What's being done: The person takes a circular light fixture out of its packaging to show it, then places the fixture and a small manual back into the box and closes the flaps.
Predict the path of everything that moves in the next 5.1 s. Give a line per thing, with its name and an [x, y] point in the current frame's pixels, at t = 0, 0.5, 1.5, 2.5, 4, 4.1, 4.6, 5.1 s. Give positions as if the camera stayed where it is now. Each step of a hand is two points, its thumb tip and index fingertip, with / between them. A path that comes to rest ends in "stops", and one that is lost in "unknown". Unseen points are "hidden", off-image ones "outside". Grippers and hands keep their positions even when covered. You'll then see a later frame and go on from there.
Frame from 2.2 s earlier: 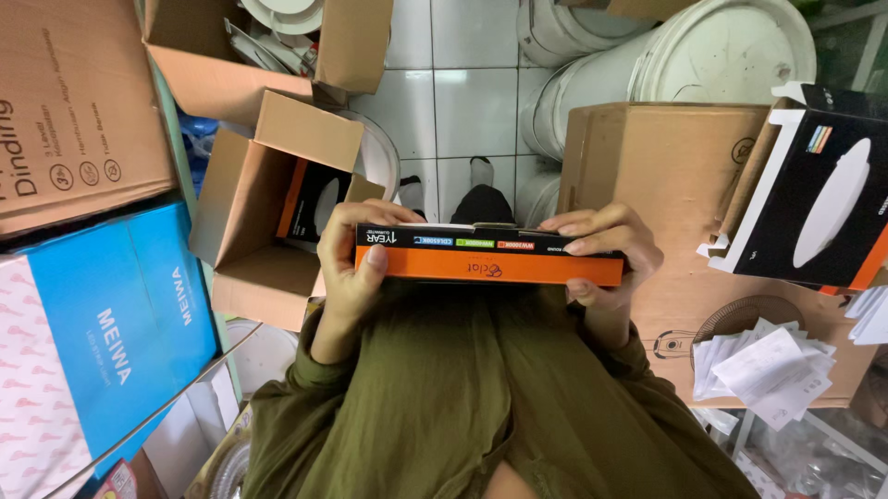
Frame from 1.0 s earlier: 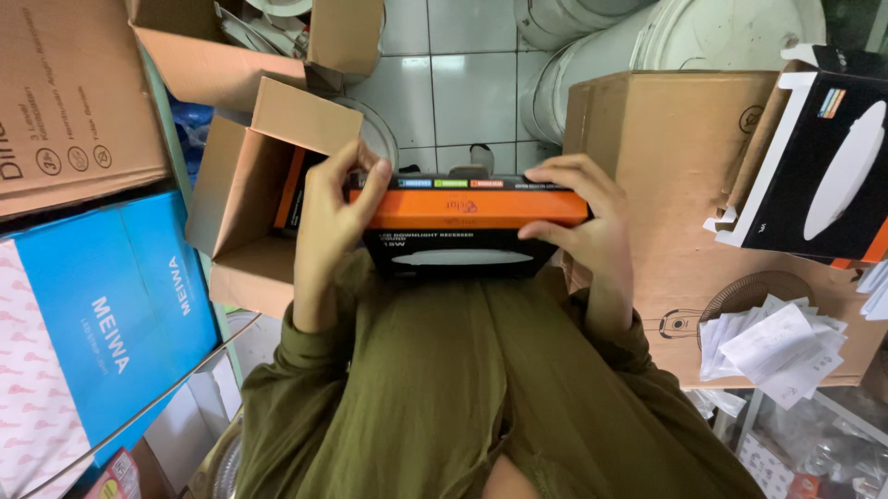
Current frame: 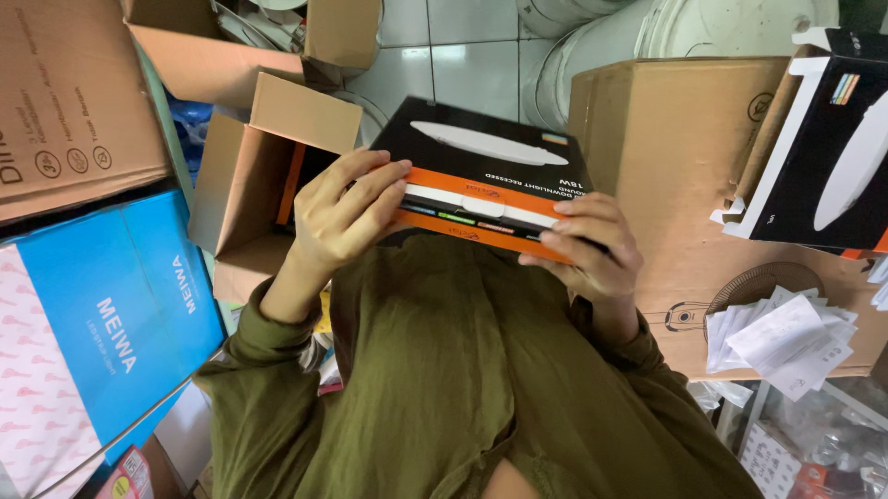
black and orange downlight box: [479, 177] [462, 176] [467, 223] [427, 112] [470, 236] [471, 236] [484, 230] [463, 163]
left hand: [416, 201]/[394, 180] [400, 248]/[408, 247] [421, 240]/[415, 186] [429, 137]/[434, 115] [507, 148]/[525, 186] [525, 151]/[513, 201] [479, 64]/[527, 154] [438, 222]/[408, 118]
right hand: [519, 262]/[546, 239] [524, 274]/[563, 267] [524, 248]/[533, 197] [437, 238]/[457, 208] [502, 207]/[511, 188] [502, 197]/[520, 183] [517, 203]/[546, 146] [490, 187]/[512, 126]

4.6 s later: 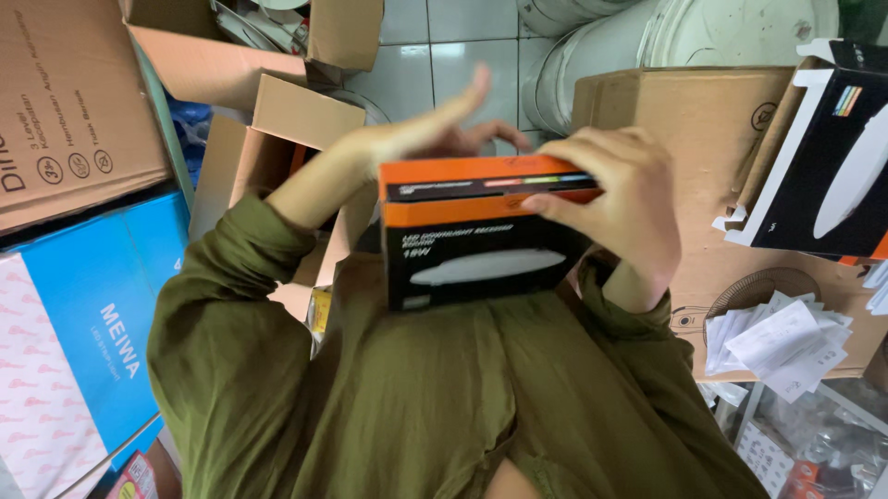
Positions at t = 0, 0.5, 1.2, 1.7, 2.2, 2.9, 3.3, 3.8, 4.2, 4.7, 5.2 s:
black and orange downlight box: [486, 233] [453, 171] [287, 216] [203, 223] [258, 232] [291, 208] [317, 185] stops
small open cardboard carton: [277, 173] [277, 173] [277, 173] [277, 173] [287, 213] [293, 198] [296, 191] stops
black and orange downlight box: [301, 158] [301, 158] [301, 158] [178, 182] [241, 190] [274, 183] [296, 183] [330, 185] [338, 189] [330, 177] [335, 177]
left hand: [484, 70]/[530, 158] [441, 226]/[412, 124] [285, 218]/[269, 212] [302, 224]/[257, 197] [316, 222]/[288, 200] [316, 211]/[317, 189] [343, 224]/[324, 192] [349, 228]/[341, 191] [350, 227]/[341, 190] [355, 210]/[325, 174] [340, 193]/[317, 174]
right hand: [521, 208]/[550, 152] [493, 191]/[515, 131] [364, 234]/[337, 201] [304, 268]/[281, 261] [323, 256]/[300, 247] [328, 234]/[316, 204] [336, 223]/[347, 215] [362, 189]/[370, 149] [374, 197]/[365, 169] [368, 176]/[356, 146] [368, 180]/[368, 141]

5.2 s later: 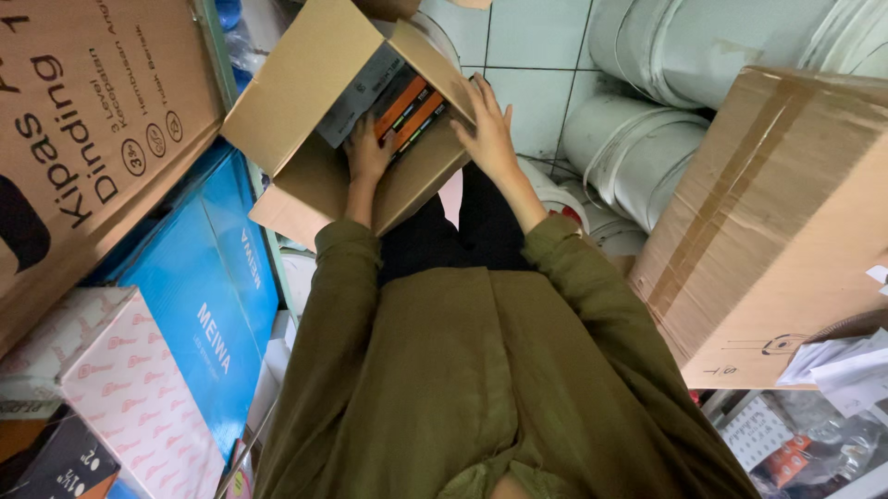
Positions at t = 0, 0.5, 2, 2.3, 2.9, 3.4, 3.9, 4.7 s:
small open cardboard carton: [361, 128] [349, 115] [364, 44] stops
black and orange downlight box: [398, 107] [409, 91] hidden hidden hidden hidden hidden hidden
left hand: [397, 126]/[369, 98] [397, 109]/[394, 92] outside outside outside unknown
right hand: [450, 121]/[460, 71] [497, 126]/[505, 84] outside unknown

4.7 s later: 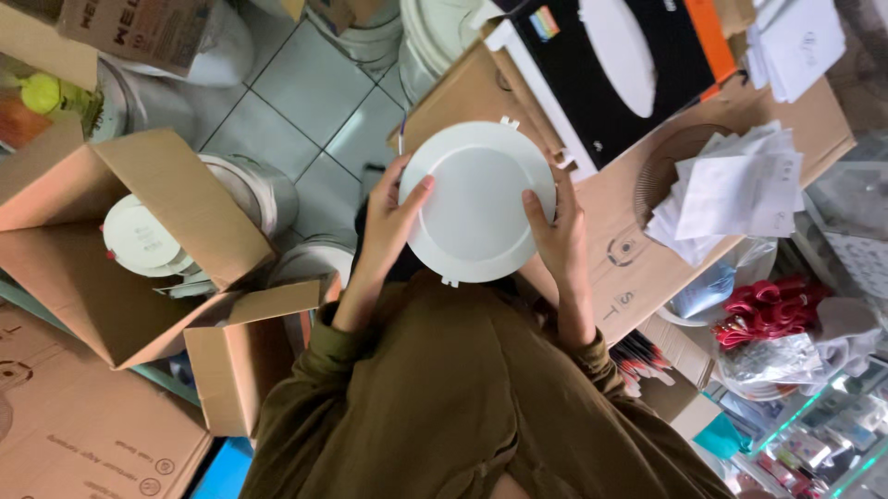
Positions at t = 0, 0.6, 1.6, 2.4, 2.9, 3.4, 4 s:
black and orange downlight box with open flaps: [615, 58] [639, 55] [369, 206] [328, 250] [314, 238] [314, 236] [329, 231]
round white light fixture: [476, 201] [545, 200] stops
left hand: [429, 180]/[426, 158] [499, 249]/[460, 193] [316, 285]/[237, 237] [266, 318]/[253, 295] [247, 316]/[252, 302] [246, 312]/[195, 295] [290, 319]/[283, 301]
right hand: [528, 193]/[539, 171] [640, 119]/[717, 101] [518, 245]/[492, 184] [441, 259]/[420, 185] [402, 225]/[405, 200] [407, 215]/[405, 174] [381, 229]/[414, 138]

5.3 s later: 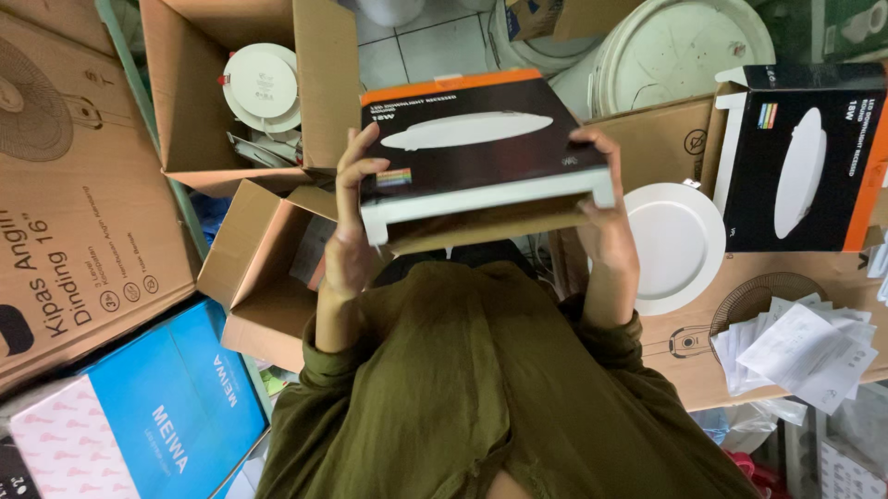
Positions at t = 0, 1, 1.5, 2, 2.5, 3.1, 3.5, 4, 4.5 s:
black and orange downlight box with open flaps: [479, 150] [463, 162] [480, 179] [473, 174] [472, 168] [470, 166] [464, 167] [484, 213] [498, 214]
left hand: [355, 227]/[387, 163] [390, 224]/[397, 193] [382, 238]/[385, 202] [422, 265]/[390, 217] [423, 216]/[383, 208] [414, 214]/[379, 209] [413, 226]/[378, 213] [441, 255]/[397, 202] [439, 267]/[402, 208]
right hand: [578, 210]/[577, 133] [544, 239]/[554, 162] [611, 216]/[589, 172] [592, 210]/[594, 179] [547, 200]/[583, 175] [542, 199]/[582, 168] [536, 211]/[576, 178] [537, 237]/[570, 171] [568, 233]/[587, 171]

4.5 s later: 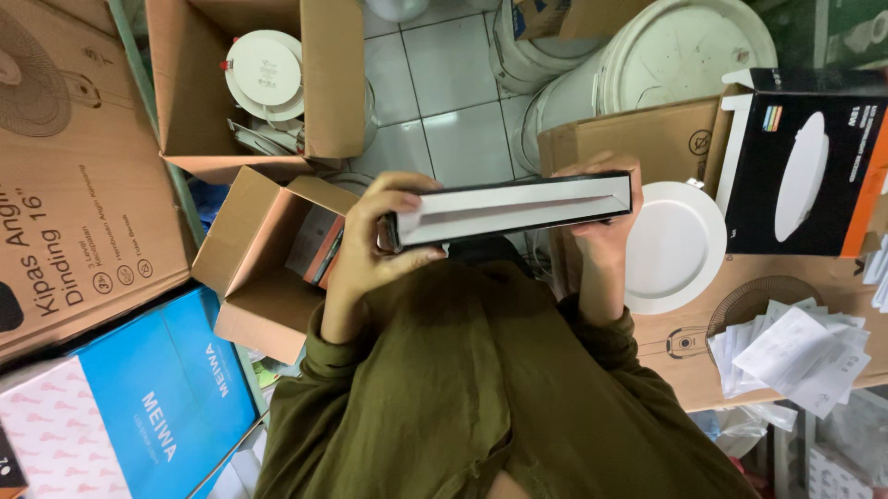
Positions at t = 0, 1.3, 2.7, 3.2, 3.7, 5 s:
black and orange downlight box with open flaps: [506, 209] [425, 152] [473, 171] [473, 171] [446, 175] [394, 192]
left hand: [446, 259]/[413, 198] [450, 239]/[405, 186] [396, 203]/[374, 178] [391, 216]/[369, 189] [380, 221]/[365, 188] [343, 246]/[314, 221]
right hand: [575, 233]/[596, 172] [505, 193]/[532, 150] [565, 252]/[570, 249] [523, 269]/[538, 236] [498, 243]/[516, 193] [547, 196]/[570, 142]

